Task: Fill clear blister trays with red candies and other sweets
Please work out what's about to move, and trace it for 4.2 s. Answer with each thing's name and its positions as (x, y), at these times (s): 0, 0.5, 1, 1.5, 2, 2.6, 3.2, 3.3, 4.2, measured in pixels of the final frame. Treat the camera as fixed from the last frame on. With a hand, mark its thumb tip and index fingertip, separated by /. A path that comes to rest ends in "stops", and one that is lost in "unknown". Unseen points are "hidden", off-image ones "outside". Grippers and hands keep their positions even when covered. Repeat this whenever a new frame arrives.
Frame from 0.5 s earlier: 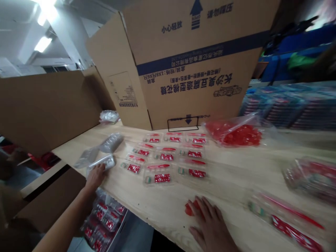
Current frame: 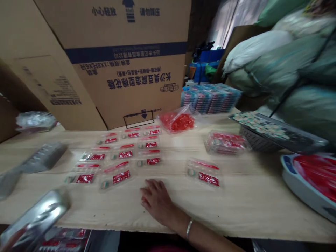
stack of clear blister trays: (54, 200) (106, 208) (198, 221) (225, 228) (211, 236) (204, 238) (212, 231) (213, 230) (222, 227)
small pile of red candies: (161, 184) (168, 173) (175, 163) stops
filled blister tray with red knife and sachet: (149, 159) (156, 155) (160, 152) stops
right hand: (142, 204)/(142, 192) (166, 165)/(165, 164) (180, 241)/(181, 224) (180, 235)/(182, 232) (178, 241)/(181, 225) (182, 228)/(181, 227) (179, 230)/(180, 221) (180, 228)/(178, 220) (280, 230)/(274, 231)

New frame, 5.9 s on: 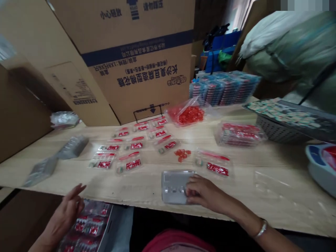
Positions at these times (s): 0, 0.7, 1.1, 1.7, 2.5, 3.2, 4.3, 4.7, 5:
stack of clear blister trays: (178, 187) (176, 182) (185, 184) (191, 185) (190, 193) (186, 193) (186, 195) (188, 193) (182, 194)
clear blister tray: hidden hidden hidden (215, 191) (232, 198) (246, 203) stops
left hand: (83, 205)/(82, 207) (165, 201)/(164, 190) (180, 205)/(172, 190) (181, 208)/(176, 175) (188, 212)/(181, 195) (189, 214)/(182, 194) (186, 209)/(181, 194) (186, 208)/(183, 190) (177, 219)/(175, 201)
right hand: (188, 200)/(191, 198) (183, 200)/(186, 194) (189, 201)/(189, 198) (214, 214)/(212, 214) (194, 207)/(196, 208) (189, 209)/(193, 206) (191, 207)/(192, 206) (191, 211)/(189, 208) (186, 213)/(187, 201)

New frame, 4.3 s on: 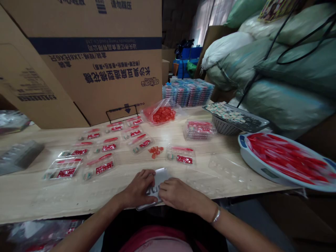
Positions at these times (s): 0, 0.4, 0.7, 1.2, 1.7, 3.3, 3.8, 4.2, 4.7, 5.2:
stack of clear blister trays: (155, 188) (156, 185) (151, 187) (152, 185) (153, 184) hidden (24, 181) stops
clear blister tray: hidden hidden hidden hidden hidden (152, 187) (149, 188) (144, 187) (150, 180) (150, 180)
red square candy: hidden hidden hidden hidden hidden (150, 154) (149, 184) (149, 181) (149, 178) (149, 178)
red square candy: hidden hidden hidden hidden hidden hidden hidden hidden (146, 156) (143, 162)
left hand: (157, 202)/(153, 189) (157, 201)/(154, 185) (148, 213)/(147, 196) (151, 204)/(146, 197) (152, 204)/(148, 193) unknown
right hand: (162, 199)/(163, 198) (162, 202)/(160, 201) (157, 205)/(158, 194) (158, 201)/(156, 184) (155, 203)/(156, 200) (154, 165)/(151, 169) (153, 186)/(153, 188) (150, 187)/(151, 190) (159, 155)/(157, 155) (157, 187)/(155, 188)

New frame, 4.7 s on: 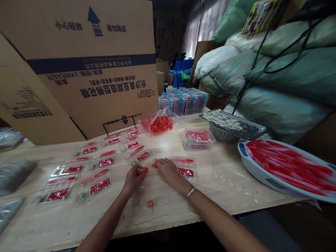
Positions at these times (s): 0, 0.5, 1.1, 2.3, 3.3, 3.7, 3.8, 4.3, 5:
red square candy: hidden (157, 204) (155, 197) stops
red square candy: hidden hidden (152, 181) (162, 197) stops
red square candy: (144, 170) (141, 178) (149, 183) (140, 200) (139, 205) (141, 205) (141, 200) (145, 207) (150, 223)
left hand: (147, 171)/(143, 171) (140, 183)/(144, 178) (153, 187)/(151, 180) (143, 203)/(141, 198) (142, 210)/(141, 206) (144, 209)/(143, 202) (145, 207)/(143, 197) (149, 212)/(143, 209) (152, 227)/(149, 231)
right hand: (158, 169)/(156, 169) (157, 207)/(155, 209) (153, 185)/(151, 181) (162, 201)/(162, 206) (163, 197)/(160, 200) (161, 184)/(158, 184) (157, 176)/(154, 178) (147, 211)/(144, 208) (149, 222)/(153, 221)

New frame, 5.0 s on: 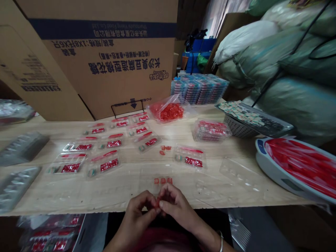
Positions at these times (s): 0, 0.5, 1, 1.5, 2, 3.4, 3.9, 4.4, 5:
clear blister tray: (156, 183) (156, 183) (156, 183) (157, 183) (157, 184) (155, 182) (146, 184) (148, 182) (158, 182)
red square candy: (159, 204) (161, 209) (158, 213) (154, 193) (151, 179) (159, 200) (145, 177) (145, 176) (152, 177)
left hand: (161, 208)/(157, 210) (160, 208)/(159, 210) (162, 212)/(156, 206) (145, 191)/(146, 192) (148, 180)/(151, 184) (160, 201)/(153, 203) (140, 190)/(143, 182) (140, 186)/(145, 186) (148, 179)/(151, 181)
right hand: (159, 203)/(161, 202) (163, 215)/(157, 212) (159, 215)/(153, 212) (147, 180)/(148, 183) (163, 155)/(159, 154) (163, 205)/(164, 206) (146, 177)/(146, 179) (147, 177)/(146, 179) (170, 150)/(166, 151)

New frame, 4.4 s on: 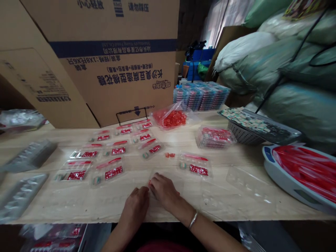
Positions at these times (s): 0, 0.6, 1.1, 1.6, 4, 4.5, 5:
clear blister tray: (218, 203) (218, 203) (218, 203) (218, 203) hidden hidden (199, 180)
clear blister tray: (152, 190) (163, 190) (165, 187) (165, 187) hidden hidden (158, 182)
red square candy: (175, 188) (175, 188) (175, 188) (175, 188) hidden hidden (170, 183)
red square candy: (150, 184) (157, 185) (157, 185) (157, 185) hidden hidden (152, 180)
red square candy: hidden hidden (189, 220) (207, 195) hidden hidden (186, 190)
handful of red candies: hidden hidden hidden hidden hidden (172, 119) (213, 162)
left hand: (144, 194)/(150, 195) (153, 187)/(156, 189) (193, 221)/(186, 221) (206, 211)/(212, 210) unknown
right hand: (151, 184)/(150, 187) (174, 156)/(170, 158) (190, 228)/(196, 224) (210, 198)/(208, 201) (173, 132)/(172, 128) (171, 119)/(169, 118) (206, 160)/(203, 159)

